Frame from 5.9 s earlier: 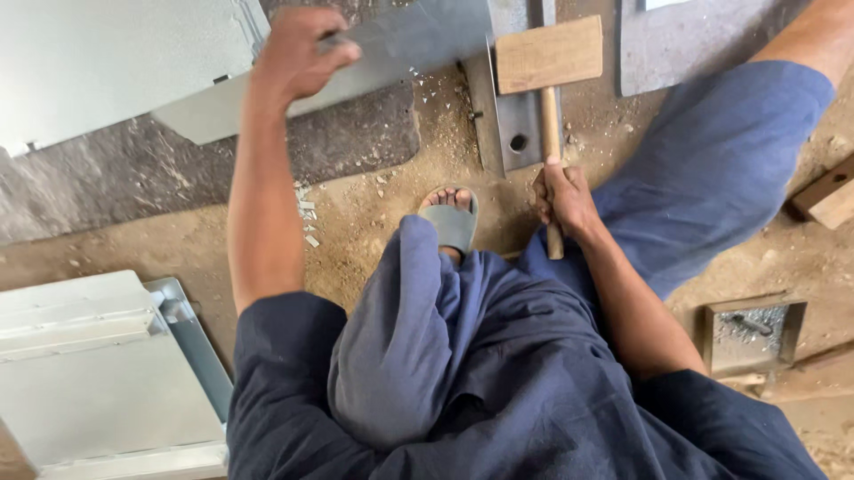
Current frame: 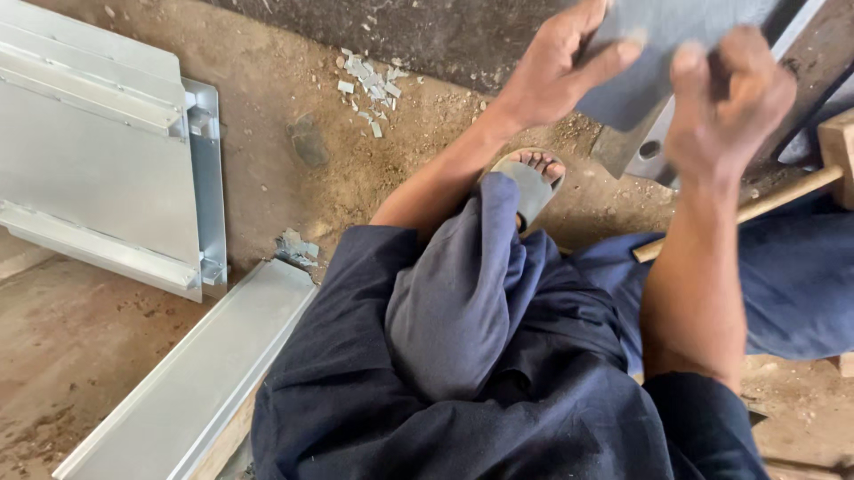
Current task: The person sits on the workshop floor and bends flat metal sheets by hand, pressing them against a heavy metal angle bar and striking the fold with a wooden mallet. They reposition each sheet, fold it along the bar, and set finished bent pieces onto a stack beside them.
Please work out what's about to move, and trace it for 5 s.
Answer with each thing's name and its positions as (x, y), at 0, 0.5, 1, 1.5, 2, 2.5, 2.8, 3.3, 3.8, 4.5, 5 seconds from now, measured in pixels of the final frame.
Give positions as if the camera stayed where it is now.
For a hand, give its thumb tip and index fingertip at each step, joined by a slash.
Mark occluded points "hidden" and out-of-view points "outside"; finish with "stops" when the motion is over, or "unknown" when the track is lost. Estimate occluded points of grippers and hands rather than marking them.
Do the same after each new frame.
wooden mallet: (814, 176) (814, 176) (814, 176) (814, 176) (814, 176) (814, 176) (814, 176) (814, 176) (833, 170) (830, 161) (837, 165)
flat galvanized metal strip: (674, 47) outside outside outside outside hidden hidden hidden hidden hidden hidden
left hand: (632, 34)/(612, 37) outside outside outside outside outside outside (583, 59)/(599, 43) (522, 289)/(527, 310) (651, 20)/outside outside

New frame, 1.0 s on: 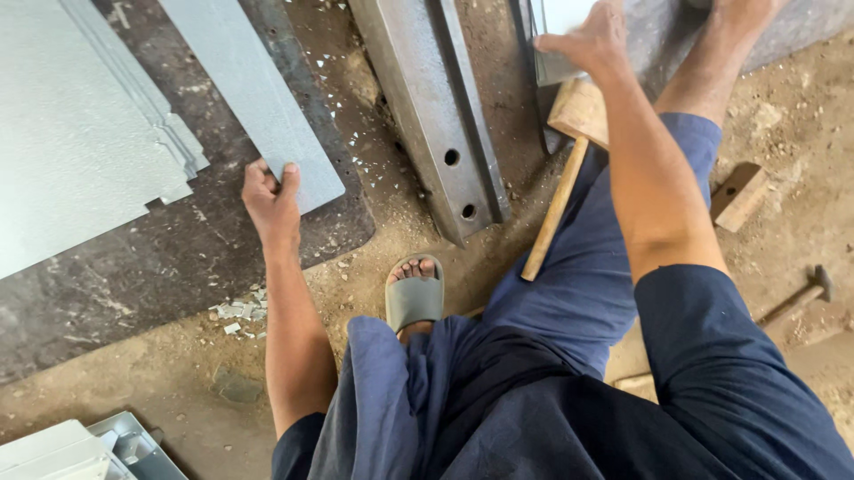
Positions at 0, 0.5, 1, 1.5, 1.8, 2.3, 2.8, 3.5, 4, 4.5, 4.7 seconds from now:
wooden mallet: (580, 140) (580, 140) (580, 140) (580, 140) (580, 140) (580, 140) (573, 143) (568, 137) (573, 136) (655, 128) (628, 185)
flat galvanized metal strip: (256, 91) (259, 94) (270, 106) hidden hidden hidden hidden hidden hidden hidden hidden
stack of flat metal strips: (563, 33) (568, 17) (386, 102) (243, 128) (231, 129) (271, 149) stops
long galvanized metal strip: hidden hidden hidden hidden hidden hidden hidden hidden (229, 38) (353, 72) (357, 17)
left hand: (291, 166)/(281, 161) (284, 162)/(283, 162) (274, 155)/(282, 156) (245, 147)/(258, 132) (220, 128)/(217, 114) (358, 225)/(359, 208) (420, 436)/(454, 423) (376, 178)/(353, 154) (285, 92)/(197, 41) (350, 42)/(321, 18) (379, 58)/(359, 48)

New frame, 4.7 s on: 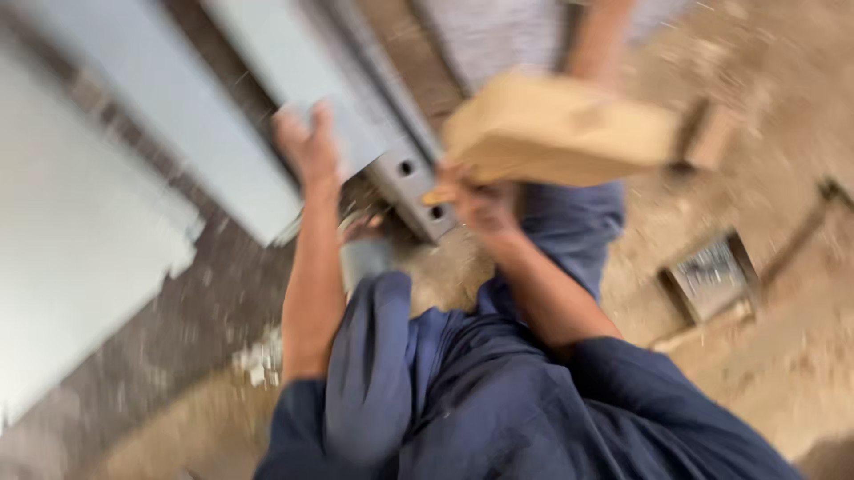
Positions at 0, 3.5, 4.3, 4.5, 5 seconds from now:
wooden mallet: (540, 140) (435, 139) (397, 104) (399, 102) (327, 49)
long galvanized metal strip: (294, 73) (351, 142) (344, 119) (339, 118) (345, 124)
left hand: (320, 100)/(303, 97) (363, 117)/(312, 96) (333, 58)/(255, 29) (333, 64)/(257, 31) (337, 68)/(271, 36)
right hand: (441, 164)/(449, 161) (471, 198)/(481, 225) (412, 180)/(433, 199) (431, 163)/(436, 192) (373, 89)/(390, 106)

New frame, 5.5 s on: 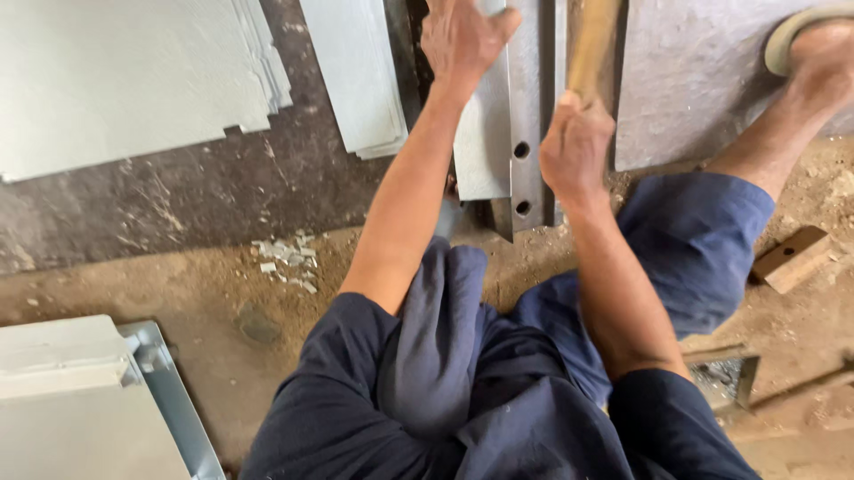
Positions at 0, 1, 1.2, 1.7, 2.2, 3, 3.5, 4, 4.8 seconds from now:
wooden mallet: (591, 33) outside (652, 12) (568, 6) (559, 46) (561, 50) (552, 96) (550, 141) outside
long galvanized metal strip: (483, 96) (480, 77) (482, 90) (482, 79) (478, 77) (478, 75) (478, 95) (477, 82) (475, 62)
left hand: (513, 11)/outside (508, 15)/outside (514, 5)/outside (524, 13)/outside (486, 84)/(468, 44) (479, 35)/outside (475, 38)/(470, 16) unknown
right hand: (573, 83)/(563, 116) (604, 63)/(578, 93) (639, 50)/(606, 78) (557, 100)/(560, 122) (538, 133)/(534, 160) (564, 124)/(554, 153) (569, 196)/(555, 213) (569, 229)/(551, 253) (617, 100)/(589, 119)

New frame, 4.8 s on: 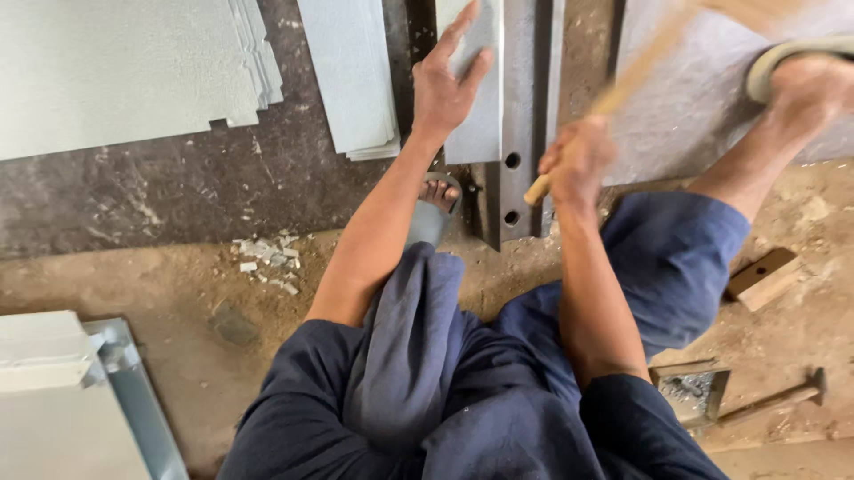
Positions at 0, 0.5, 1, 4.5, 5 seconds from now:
wooden mallet: (694, 16) outside outside (547, 91) (739, 23)
long galvanized metal strip: (474, 73) (478, 52) (475, 51) (473, 116) (475, 139)
left hand: (491, 55)/(472, 7) (493, 47)/outside (493, 46)/outside outside (500, 30)/outside
right hand: (611, 120)/(583, 137) (604, 51)/(582, 83) (609, 60)/(585, 90) (511, 182)/(515, 204) (615, 103)/(587, 115)

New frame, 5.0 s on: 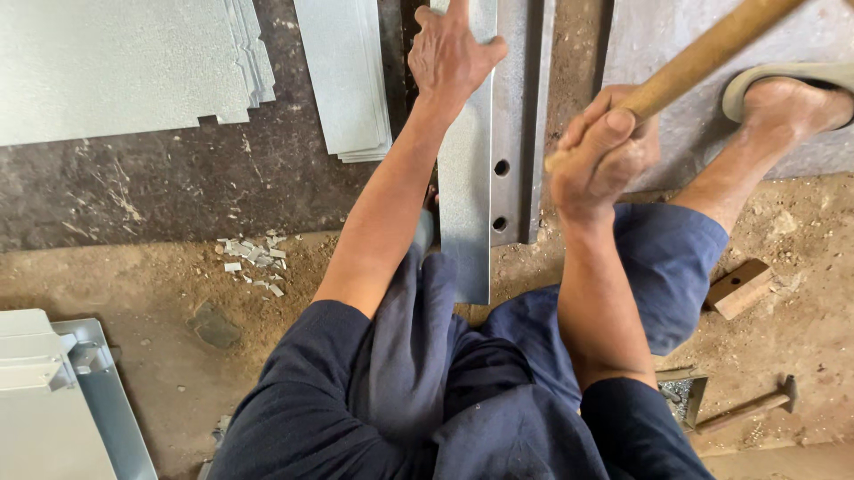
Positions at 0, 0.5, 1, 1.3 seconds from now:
wooden mallet: (721, 47) (555, 40) (584, 39) (570, 27)
right hand: (605, 116)/(578, 127) (558, 125)/(551, 147) (601, 94)/(570, 117) (597, 71)/(570, 105)

